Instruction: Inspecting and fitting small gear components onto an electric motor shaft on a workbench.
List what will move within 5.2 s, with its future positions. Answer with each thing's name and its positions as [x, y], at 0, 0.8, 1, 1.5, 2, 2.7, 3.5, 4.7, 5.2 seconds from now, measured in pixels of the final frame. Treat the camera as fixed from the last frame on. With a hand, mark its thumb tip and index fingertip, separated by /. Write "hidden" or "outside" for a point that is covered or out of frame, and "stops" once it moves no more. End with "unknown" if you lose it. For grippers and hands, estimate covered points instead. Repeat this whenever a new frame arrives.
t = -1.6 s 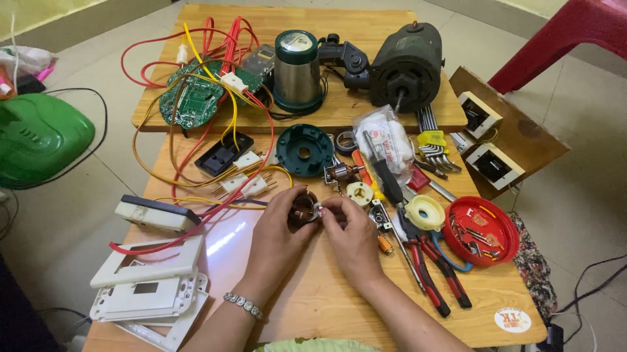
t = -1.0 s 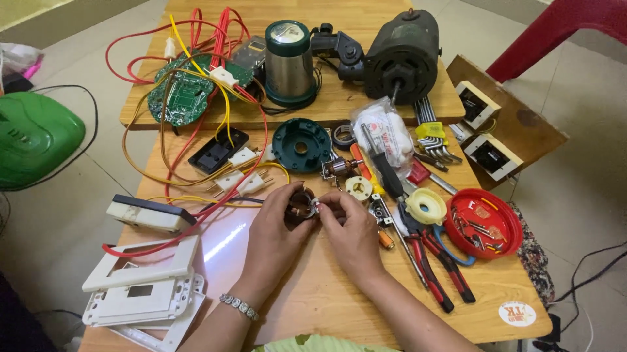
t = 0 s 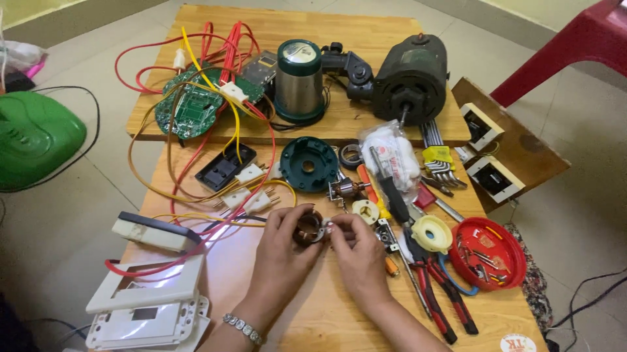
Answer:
small white cotton wad: [328, 225] [330, 224] [326, 227] [326, 228] [326, 228] [325, 226] [324, 223] [316, 229] [327, 224]

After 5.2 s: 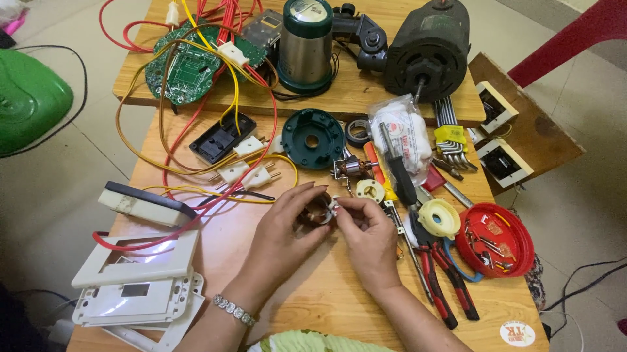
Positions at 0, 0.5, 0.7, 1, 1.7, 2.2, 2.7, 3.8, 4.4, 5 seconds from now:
left hand: [327, 228]/[323, 190] [324, 231]/[317, 188] [329, 236]/[323, 188] [326, 231]/[317, 188] [324, 224]/[306, 178] [331, 238]/[326, 192] [324, 234]/[316, 187] [330, 230]/[318, 181] [323, 216]/[308, 178] [320, 222]/[302, 182]

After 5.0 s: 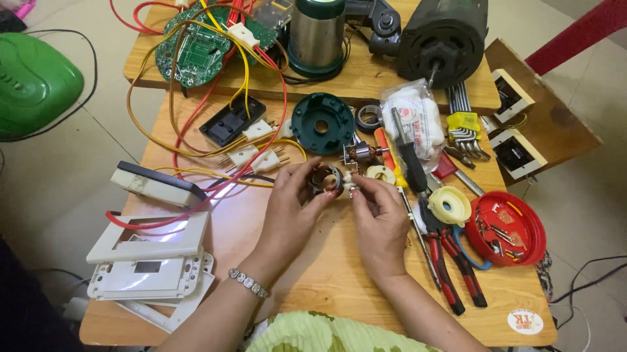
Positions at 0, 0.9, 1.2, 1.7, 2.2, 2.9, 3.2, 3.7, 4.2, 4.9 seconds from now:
small white cotton wad: [348, 181] [331, 189] [339, 183] [345, 181] [346, 185] [348, 183] [343, 189] [332, 191] [356, 180] [348, 186]
left hand: [330, 206]/[312, 165] [336, 208]/[322, 163] [335, 208]/[327, 165] [340, 207]/[321, 167] [334, 207]/[317, 161] [335, 211]/[324, 162] [338, 209]/[321, 163] [332, 215]/[321, 166] [334, 210]/[323, 166] [325, 204]/[324, 160]
right hand: [349, 196]/[342, 184] [342, 196]/[335, 185] [352, 189]/[344, 179] [359, 189]/[353, 180] [356, 186]/[347, 177] [357, 190]/[348, 176] [353, 193]/[343, 179] [338, 194]/[339, 181] [363, 192]/[360, 175] [357, 191]/[350, 179]

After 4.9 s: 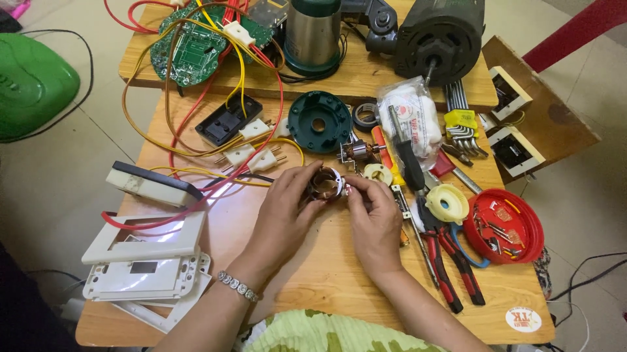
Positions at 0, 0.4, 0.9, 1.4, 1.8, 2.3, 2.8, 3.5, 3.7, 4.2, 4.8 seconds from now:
small white cotton wad: [345, 185] [343, 183] [337, 185] [332, 184] [339, 182] [337, 183] [332, 182] [333, 184] [330, 186] [337, 182] [333, 185]
left hand: [322, 203]/[321, 159] [325, 205]/[324, 160] [336, 210]/[321, 164] [332, 204]/[313, 160] [340, 216]/[327, 167] [330, 206]/[325, 161] [333, 207]/[321, 161] [324, 205]/[322, 162] [330, 207]/[322, 163] stops
right hand: [354, 190]/[347, 178] [349, 190]/[347, 178] [343, 198]/[342, 176] [343, 195]/[337, 180] [352, 189]/[346, 179] [348, 190]/[345, 183] [342, 192]/[338, 179] [344, 193]/[338, 182] [339, 194]/[333, 185] [345, 190]/[342, 183] [341, 193]/[339, 185]

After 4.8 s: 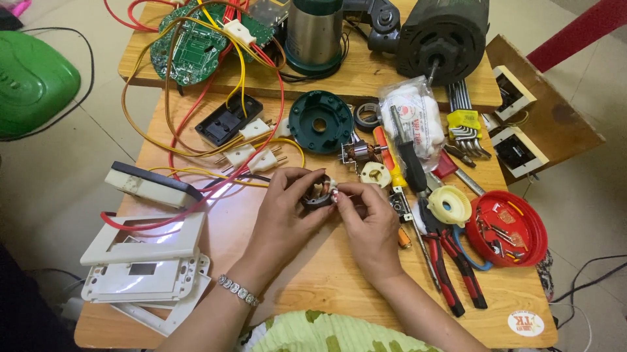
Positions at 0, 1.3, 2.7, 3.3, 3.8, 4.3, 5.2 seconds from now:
small white cotton wad: [333, 187] [329, 185] [334, 187] [346, 183] [341, 185] [341, 185] [338, 181]
left hand: [333, 210]/[323, 170] [330, 209]/[321, 165] [332, 211]/[326, 173] [334, 214]/[317, 166] [343, 216]/[318, 174] [344, 219]/[329, 170] [330, 213]/[322, 166]
right hand: [342, 194]/[339, 187] [338, 194]/[336, 187] [343, 194]/[340, 187] [355, 190]/[352, 186] [349, 191]/[348, 181] [347, 192]/[347, 183] [345, 192]/[342, 181]

